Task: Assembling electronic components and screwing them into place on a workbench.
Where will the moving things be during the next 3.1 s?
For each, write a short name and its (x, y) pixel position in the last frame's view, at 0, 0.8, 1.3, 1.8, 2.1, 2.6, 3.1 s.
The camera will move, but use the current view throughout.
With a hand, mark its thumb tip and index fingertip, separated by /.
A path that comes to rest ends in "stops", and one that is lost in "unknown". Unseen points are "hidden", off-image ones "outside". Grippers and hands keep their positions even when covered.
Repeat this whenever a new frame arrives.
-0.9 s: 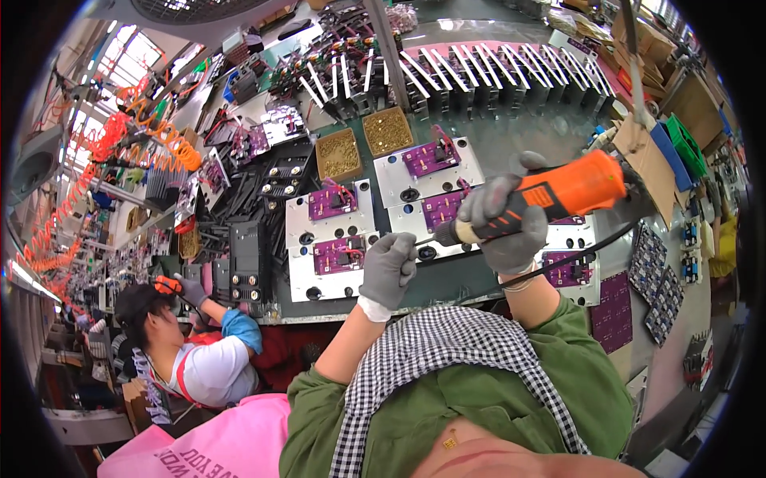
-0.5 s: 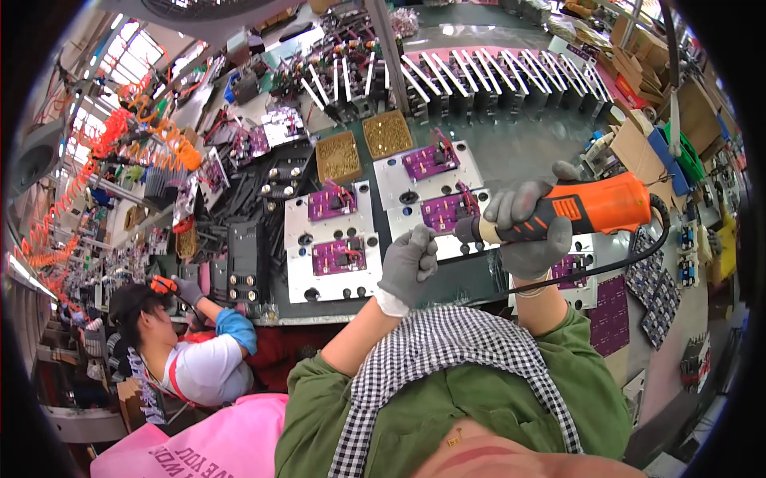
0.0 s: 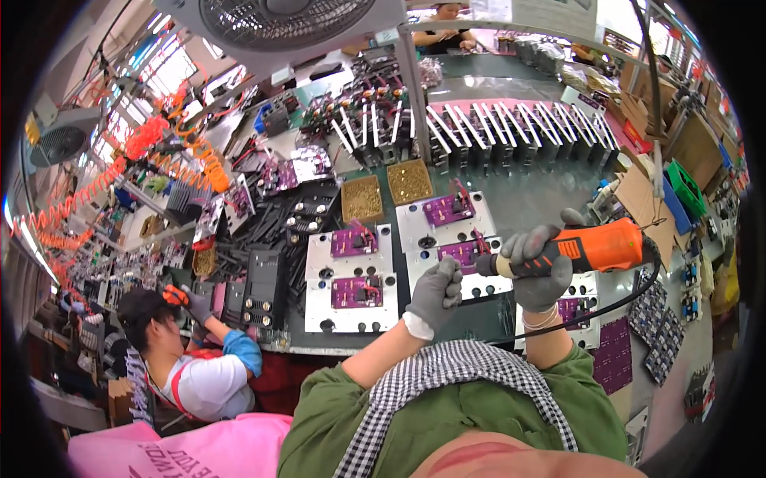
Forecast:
orange electric screwdriver: (572, 251) (538, 238) (521, 239) (530, 234) (531, 245) (524, 247) (534, 231)
left hand: (446, 257)/(456, 267) (409, 289)/(415, 279) (399, 280)/(407, 279) (381, 268)/(389, 263) (357, 259)/(365, 252) (319, 251)/(329, 241) (368, 250)/(386, 257)
right hand: (564, 261)/(565, 205) (509, 240)/(526, 219) (493, 244)/(509, 225) (500, 240)/(516, 219) (500, 248)/(513, 225) (496, 248)/(505, 234) (504, 236)/(520, 210)

